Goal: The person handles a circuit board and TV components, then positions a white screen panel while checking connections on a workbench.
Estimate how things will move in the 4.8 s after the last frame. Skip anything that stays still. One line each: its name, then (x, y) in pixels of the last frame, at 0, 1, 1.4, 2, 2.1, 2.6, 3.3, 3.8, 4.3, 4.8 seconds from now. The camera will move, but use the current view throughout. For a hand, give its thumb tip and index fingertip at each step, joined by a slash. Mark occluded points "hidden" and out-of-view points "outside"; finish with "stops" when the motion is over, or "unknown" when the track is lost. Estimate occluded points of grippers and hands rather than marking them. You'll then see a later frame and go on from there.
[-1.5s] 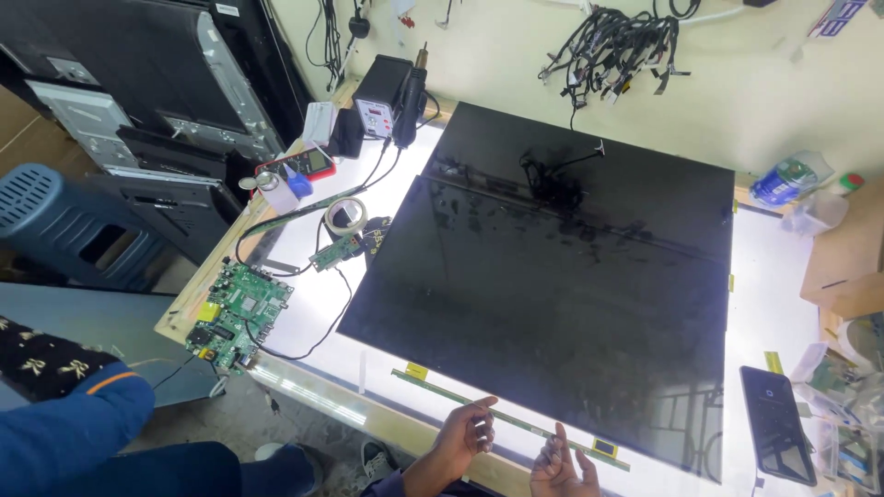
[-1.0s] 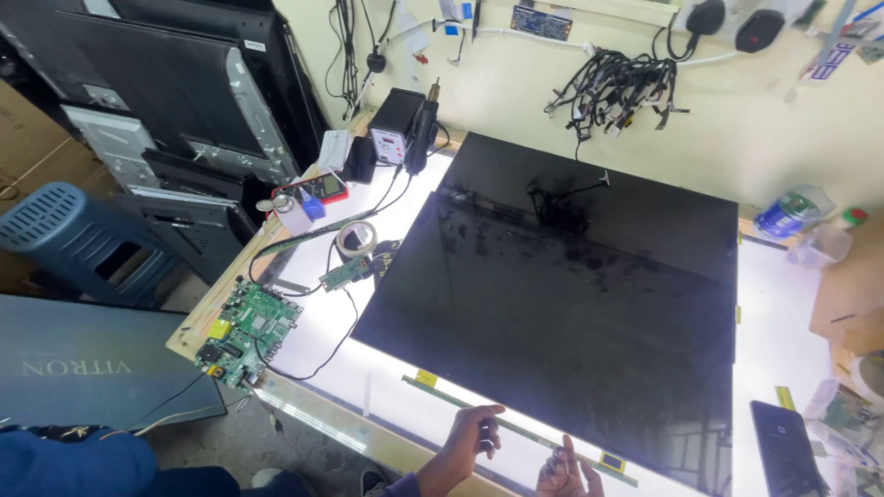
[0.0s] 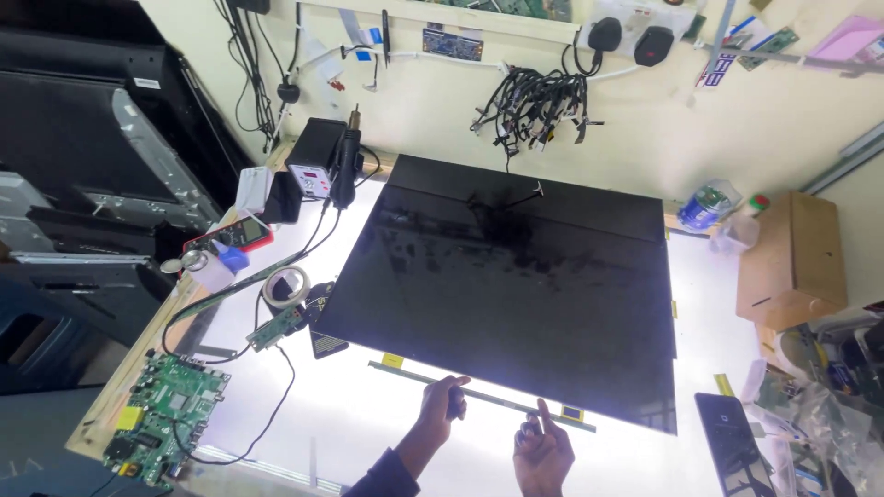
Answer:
black LCD panel with green circuit strip: (511, 287) (520, 248) (515, 243) (518, 245) (518, 244) (520, 246) (521, 241) (524, 234) (525, 239) (515, 241)
left hand: (460, 382)/(470, 381) (475, 333)/(486, 332) (450, 347)/(459, 346) (455, 334)/(463, 331) (456, 332)/(463, 331) (454, 331)/(458, 330) (461, 323)/(460, 325) (465, 315)/(465, 318) (468, 316)/(469, 317) (469, 385)/(475, 373)
right hand: (546, 423)/(539, 401) (563, 379)/(554, 359) (569, 377)/(554, 354) (564, 376)/(550, 354) (564, 375)/(550, 354) (563, 370)/(550, 354) (568, 359)/(555, 344) (569, 346)/(558, 332) (570, 346)/(557, 332) (512, 339)/(513, 326)

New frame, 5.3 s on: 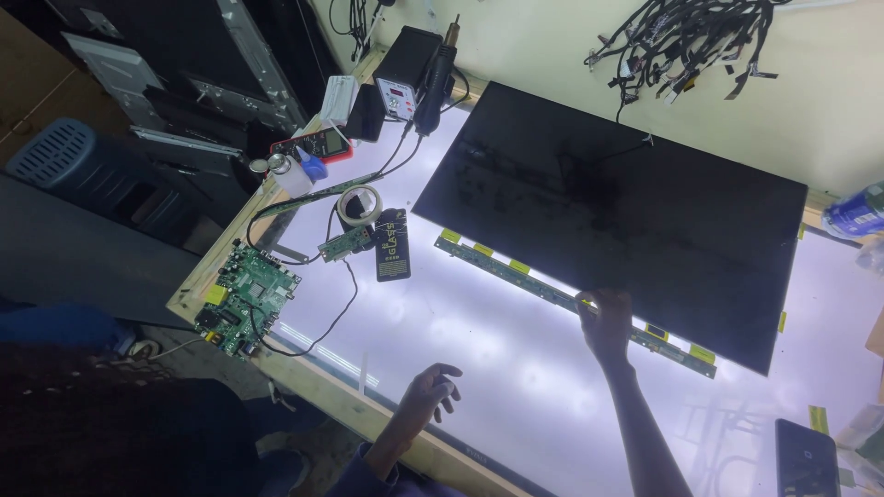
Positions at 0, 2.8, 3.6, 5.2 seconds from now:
black LCD panel with green circuit strip: (622, 221) outside stops
left hand: (448, 390)/(461, 378) outside outside unknown
right hand: (580, 302)/(577, 301) (390, 489)/(383, 478) (388, 460)/(376, 422) (338, 316)/(339, 313)

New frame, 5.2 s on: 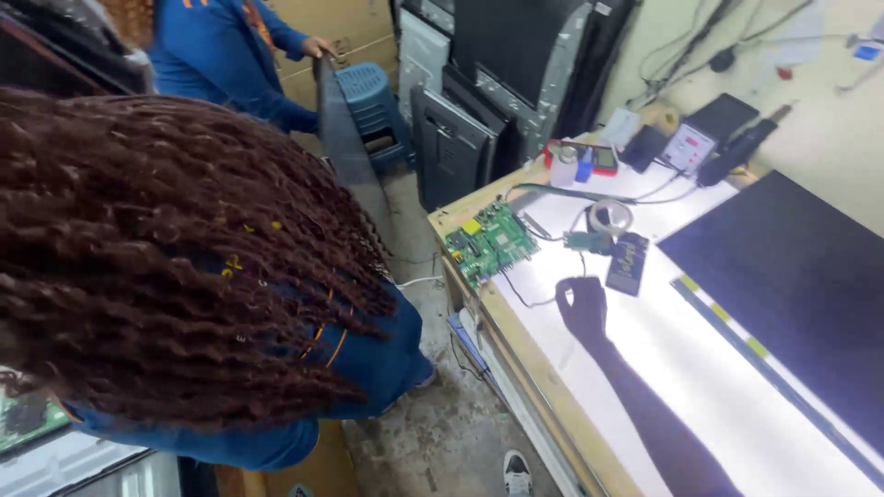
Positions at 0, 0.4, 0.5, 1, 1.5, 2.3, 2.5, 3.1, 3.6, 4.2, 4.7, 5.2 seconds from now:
thin metal pry tool: (535, 225) (475, 306) (457, 330) (348, 477) outside hidden hidden hidden hidden hidden hidden hidden
right hand: (560, 287)/(560, 285) (476, 206)/(500, 212) (438, 202)/(455, 209) (450, 418)/(440, 418) outside outside outside outside outside outside outside outside

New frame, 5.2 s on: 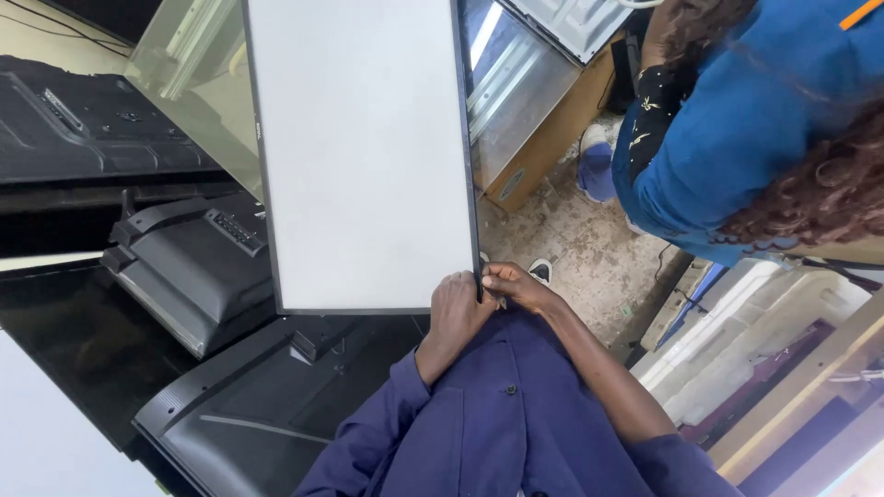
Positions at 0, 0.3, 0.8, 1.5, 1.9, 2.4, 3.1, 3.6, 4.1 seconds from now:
thin metal pry tool: hidden (501, 295) (502, 299) hidden hidden (517, 316) hidden hidden hidden
left hand: (487, 293)/(473, 293) (488, 295)/(474, 294) (490, 296)/(473, 296) (479, 288)/(490, 274) (481, 290)/(498, 271) stops
right hand: (482, 281)/(480, 286) (482, 282)/(479, 288) (482, 286)/(481, 293) (489, 288)/(481, 287) (491, 293)/(484, 294) (497, 292)/(493, 296) (503, 293)/(498, 296) stops

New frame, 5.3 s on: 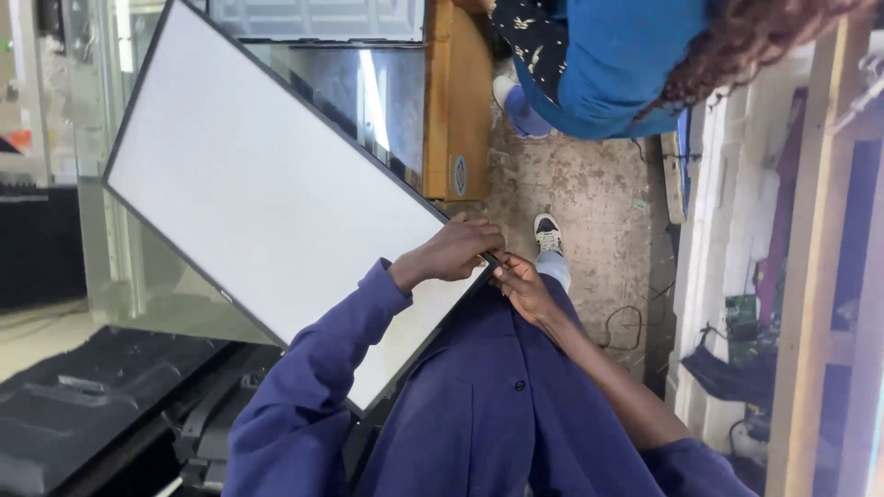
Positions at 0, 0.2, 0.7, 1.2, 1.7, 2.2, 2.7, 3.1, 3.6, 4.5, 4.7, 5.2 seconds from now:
white screen panel with black frame: (283, 207) (285, 212) (288, 220) (300, 222) (310, 223) (313, 231) (313, 230) (318, 231) (317, 231) (312, 231) stops
thin metal pry tool: hidden hidden hidden hidden hidden hidden hidden hidden (529, 298) (493, 306) (489, 293) hidden
left hand: (484, 269)/(492, 258) (484, 270)/(492, 262) (485, 279)/(491, 272) (486, 276)/(493, 267) (486, 274)/(496, 265) (487, 276)/(497, 268) (488, 274)/(499, 266) (488, 267)/(500, 258) (516, 314)/(514, 300) (492, 283)/(505, 272) (492, 275)/(504, 267) (493, 272)/(504, 269)
right hand: (492, 268)/(489, 264) (492, 269)/(490, 268) (488, 277)/(490, 279) (488, 273)/(487, 268) (488, 273)/(489, 269) (488, 274)/(490, 273) (491, 271)/(488, 268) (498, 279)/(494, 273) (559, 283)/(561, 278) (498, 289)/(491, 285) (494, 275)/(490, 272) (489, 274)/(486, 270)

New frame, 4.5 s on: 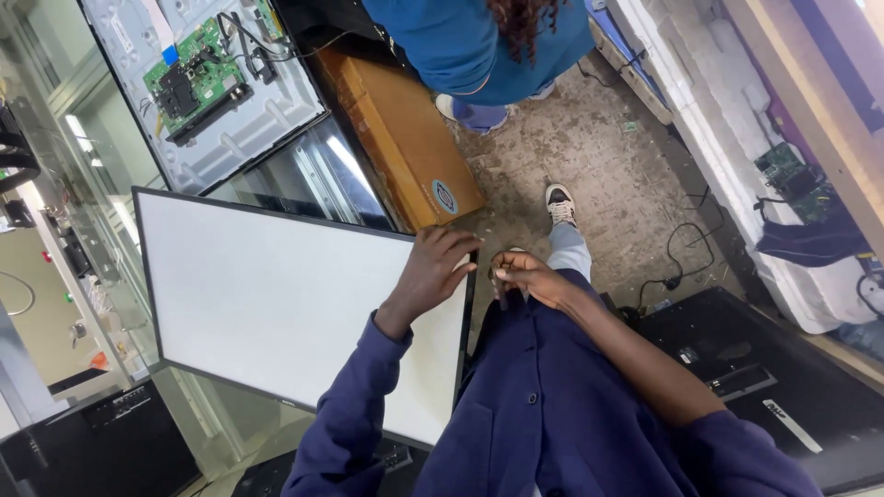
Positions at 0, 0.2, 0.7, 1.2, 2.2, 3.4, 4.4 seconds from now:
thin metal pry tool: (501, 290) (493, 280) hidden hidden (487, 279) (479, 269) (476, 250)
left hand: (477, 269)/(483, 253) (473, 262)/(480, 249) (473, 259)/(481, 251) (473, 259)/(481, 251) (462, 264)/(470, 243) (471, 275)/(465, 275) (467, 264)/(447, 265)
right hand: (496, 272)/(489, 272) (488, 262)/(484, 261) (482, 263)/(479, 262) (477, 262)/(476, 258) (477, 262)/(474, 266) (472, 259)/(472, 260) (463, 233)/(462, 239)

